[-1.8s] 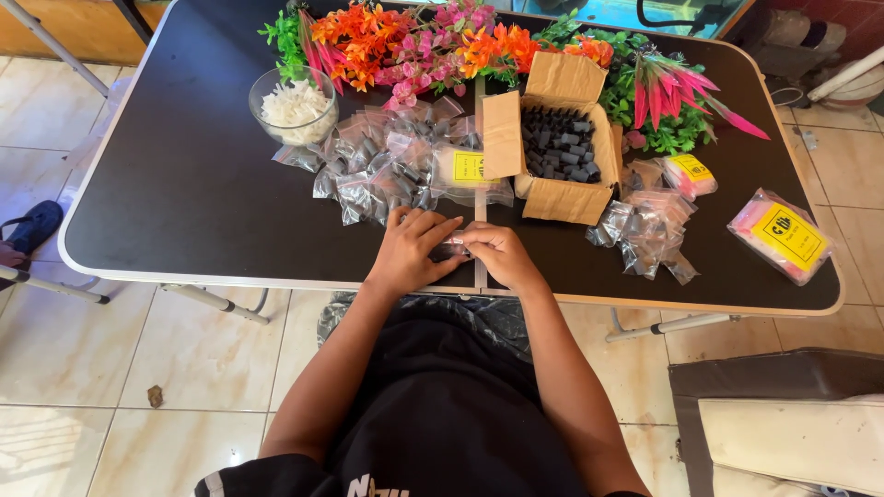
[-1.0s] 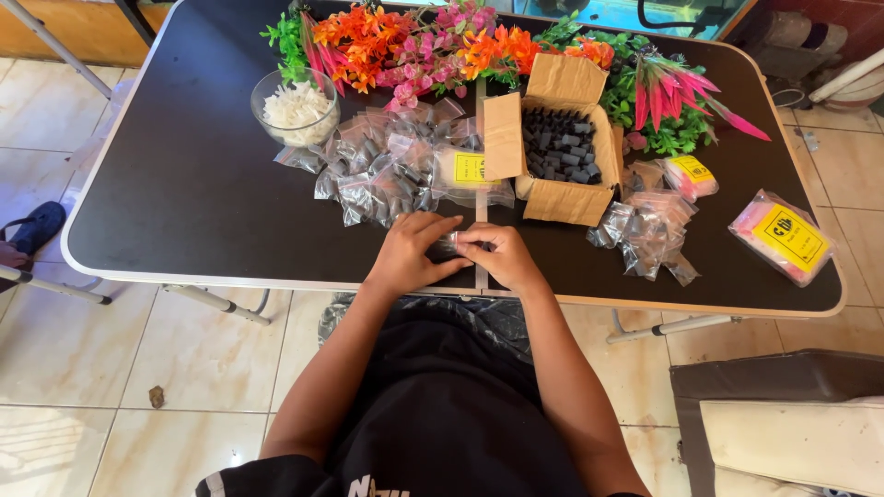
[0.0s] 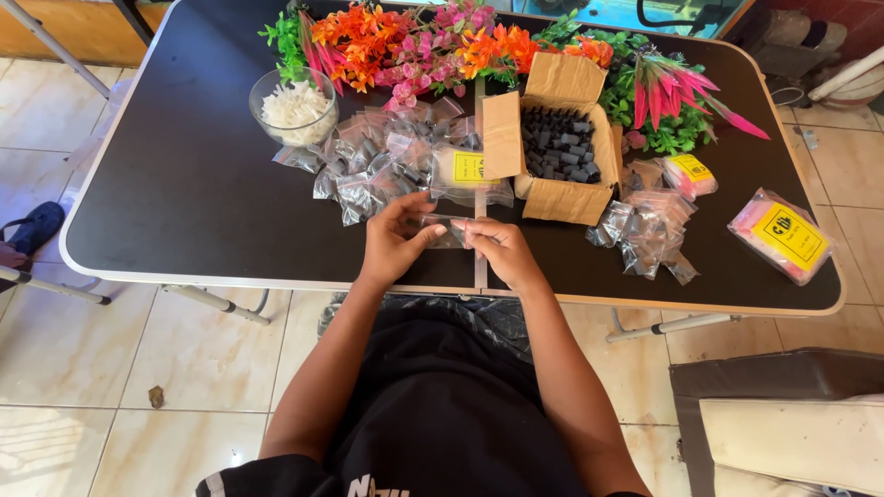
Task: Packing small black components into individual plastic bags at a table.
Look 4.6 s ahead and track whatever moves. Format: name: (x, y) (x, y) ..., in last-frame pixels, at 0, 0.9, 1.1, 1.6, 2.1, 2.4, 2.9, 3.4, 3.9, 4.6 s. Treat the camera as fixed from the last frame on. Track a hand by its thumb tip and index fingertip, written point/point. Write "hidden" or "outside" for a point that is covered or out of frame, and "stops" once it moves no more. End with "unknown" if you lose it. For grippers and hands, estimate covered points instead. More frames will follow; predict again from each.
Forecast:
small clear zip bag: (445, 231) (442, 228) (447, 247) (445, 249) (444, 238) (445, 237) (444, 238) (443, 237) (444, 234) (447, 243)
small black component: hidden hidden hidden hidden hidden hidden hidden hidden (492, 212) (470, 234)
left hand: (443, 230)/(426, 194) (453, 241)/(438, 199) (467, 266)/(465, 220) (465, 263)/(461, 224) (463, 252)/(452, 215) (465, 254)/(452, 214) (464, 255)/(452, 215) (462, 256)/(450, 216) (463, 251)/(447, 210) (463, 260)/(455, 221)
right hand: (468, 237)/(458, 227) (468, 238)/(459, 221) (460, 246)/(447, 236) (459, 248)/(447, 238) (501, 209)/(494, 200) (563, 139)/(556, 127) (564, 144)/(555, 136) (571, 147)/(575, 137) (495, 203)/(499, 194) (467, 242)/(478, 229)

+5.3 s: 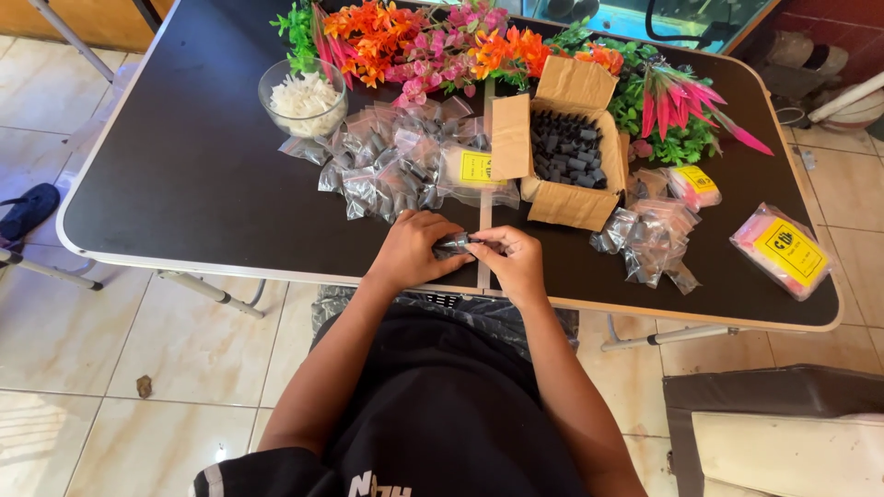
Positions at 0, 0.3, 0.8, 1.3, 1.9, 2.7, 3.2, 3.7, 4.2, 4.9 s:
left hand: (468, 260)/(460, 234) (467, 258)/(459, 235) (466, 255)/(460, 232) (460, 262)/(463, 216) (464, 257)/(467, 220) (465, 249)/(466, 229) (460, 240)/(461, 238) (465, 246)/(465, 238) (461, 244)/(463, 238) (464, 256)/(461, 243)
right hand: (467, 245)/(473, 230) (468, 240)/(468, 236) (454, 251)/(454, 240) (479, 235)/(471, 234) (485, 231)/(477, 230) (459, 249)/(459, 242) (468, 241)/(466, 239) (473, 239)/(471, 243) (452, 266)/(458, 257) (461, 248)/(465, 245)

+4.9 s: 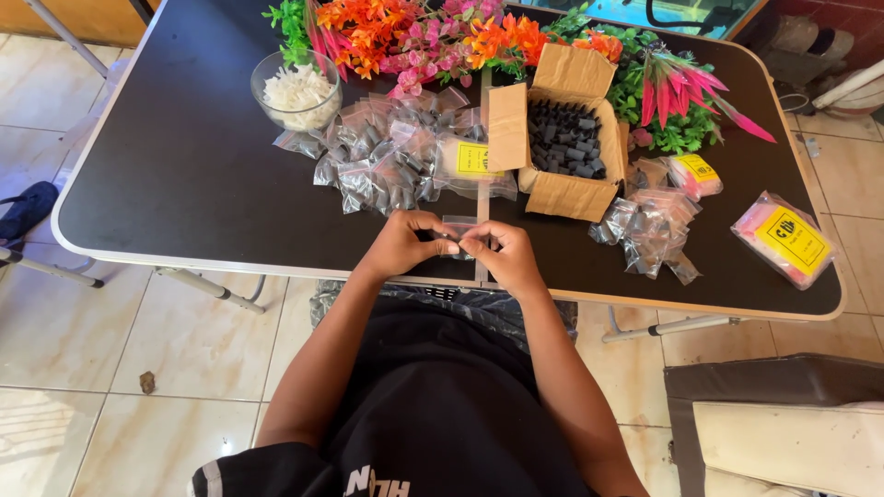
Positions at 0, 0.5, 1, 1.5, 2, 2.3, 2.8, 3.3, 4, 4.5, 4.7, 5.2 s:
left hand: (461, 249)/(458, 236) (458, 234)/(458, 228) (456, 237)/(452, 231) (458, 238)/(457, 231) (457, 237)/(457, 233) (457, 236)/(457, 233) (460, 240)/(460, 237) (460, 232)/(458, 242) (454, 225)/(450, 243) (451, 223)/(447, 230) (455, 231)/(451, 217) (454, 228)/(455, 228)
right hand: (457, 240)/(462, 237) (464, 234)/(465, 231) (465, 232)/(466, 227) (464, 232)/(465, 229) (460, 237)/(463, 233) (464, 233)/(465, 232) (463, 230)/(463, 228) (464, 227)/(461, 234) (460, 233)/(461, 235) (475, 223)/(472, 227) stops

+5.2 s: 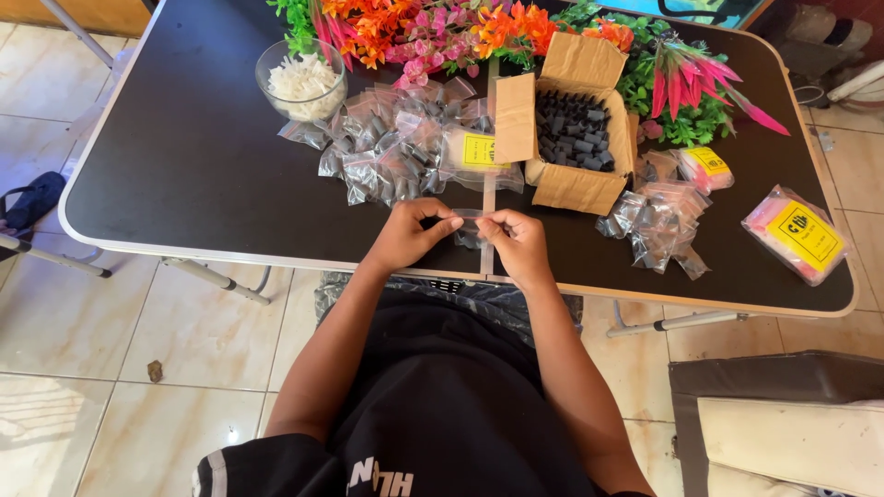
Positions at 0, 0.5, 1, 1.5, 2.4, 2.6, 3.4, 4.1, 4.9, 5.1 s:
small clear zip bag: (468, 229) (492, 222) (653, 194) (666, 201) stops
small clear zip bag: hidden hidden hidden hidden hidden hidden (482, 184) (463, 209) stops
left hand: (459, 221)/(460, 221) (452, 217)/(454, 216) (455, 218)/(456, 219) (456, 219)/(458, 219) (456, 220)/(458, 219) (455, 220)/(458, 219) (456, 218)/(456, 218) (463, 240)/(455, 219) (462, 232)/(454, 229) (459, 225)/(456, 224)
right hand: (479, 218)/(478, 221) (505, 212)/(503, 214) (658, 200)/(655, 199) (623, 206)/(621, 203) (486, 182)/(488, 163) (491, 179)/(490, 174) (484, 190)/(496, 195) (458, 218)/(472, 226) (461, 211)/(466, 228) (458, 217)/(459, 224)

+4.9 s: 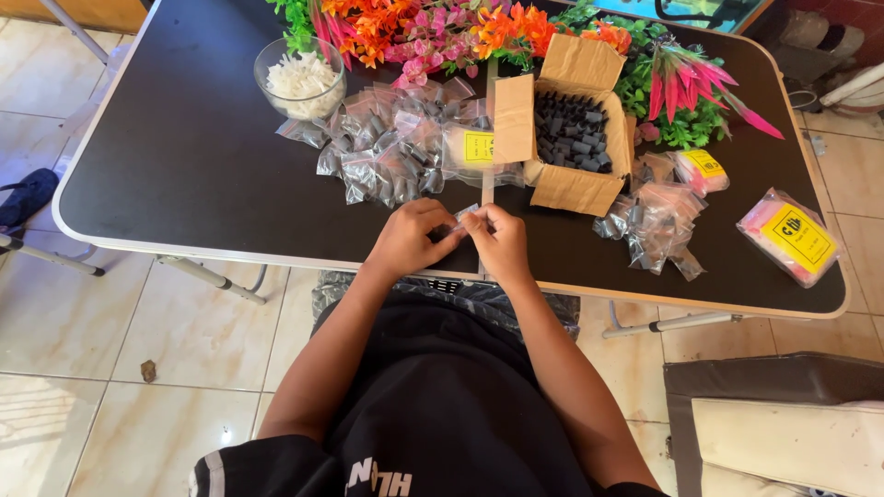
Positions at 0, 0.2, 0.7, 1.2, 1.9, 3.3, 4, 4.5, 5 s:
left hand: (462, 233)/(454, 230) (459, 226)/(456, 225) (461, 235)/(458, 217) (459, 226)/(465, 225) (455, 221)/(458, 216) (455, 225)/(452, 225) (453, 221)/(443, 226) (466, 235)/(461, 208) (470, 241)/(468, 204)
right hand: (461, 212)/(466, 229) (459, 218)/(460, 225) (461, 223)/(463, 223) (461, 215)/(464, 223) (452, 223)/(457, 222) (464, 225)/(464, 225) (471, 224)/(474, 230) (474, 221)/(475, 222) (471, 228)/(479, 221)

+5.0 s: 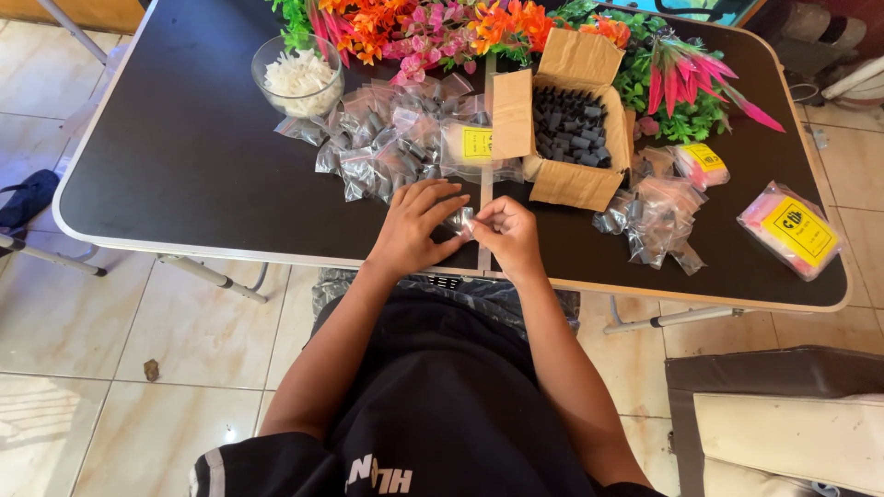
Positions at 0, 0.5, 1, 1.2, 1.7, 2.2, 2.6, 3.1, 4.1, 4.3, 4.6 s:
left hand: (470, 238)/(467, 200) (468, 237)/(466, 200) (471, 242)/(459, 188) (452, 218)/(442, 171) (438, 200)/(438, 181) (439, 200)/(430, 176) (444, 206)/(432, 172) (470, 247)/(466, 213) (475, 250)/(467, 213) stops
right hand: (470, 224)/(478, 217) (465, 222)/(464, 213) (464, 222)/(459, 213) (469, 219)/(464, 206) (465, 225)/(464, 206) (463, 227)/(462, 211) (462, 229)/(462, 211) (460, 235)/(458, 222) (552, 167)/(549, 161) (565, 147)/(574, 147) (552, 151)/(565, 151)

